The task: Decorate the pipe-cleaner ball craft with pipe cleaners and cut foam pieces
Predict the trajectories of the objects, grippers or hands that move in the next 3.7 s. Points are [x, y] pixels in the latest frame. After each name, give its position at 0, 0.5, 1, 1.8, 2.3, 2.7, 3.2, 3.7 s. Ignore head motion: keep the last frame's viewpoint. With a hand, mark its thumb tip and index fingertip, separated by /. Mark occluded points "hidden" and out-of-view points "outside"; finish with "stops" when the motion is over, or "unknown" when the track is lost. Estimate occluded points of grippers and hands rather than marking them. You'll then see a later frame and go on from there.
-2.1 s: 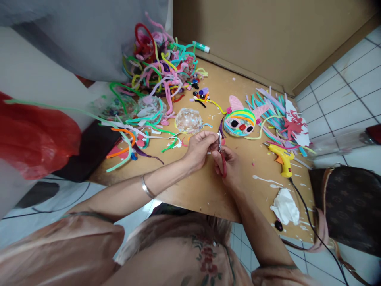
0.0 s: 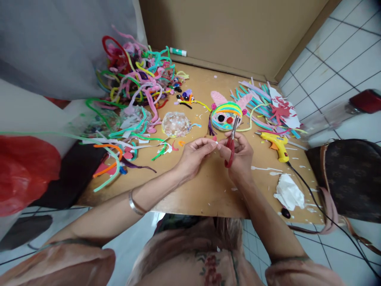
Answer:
red-handled scissors: [232, 141] [234, 139] [230, 142] [230, 142] [215, 150] stops
small pink foam piece: [215, 140] [216, 139] [217, 140] [215, 140] [207, 133] stops
left hand: [219, 144]/[215, 147] [215, 138]/[213, 143] [222, 151]/[217, 151] [217, 148]/[213, 148] [209, 133]/[204, 136] stops
right hand: [217, 144]/[226, 136] [219, 145]/[227, 136] [217, 149]/[223, 139] [217, 148]/[222, 139] [207, 152]/[207, 151] [204, 153]/[206, 153] [204, 154]/[208, 155] [204, 155]/[208, 156]

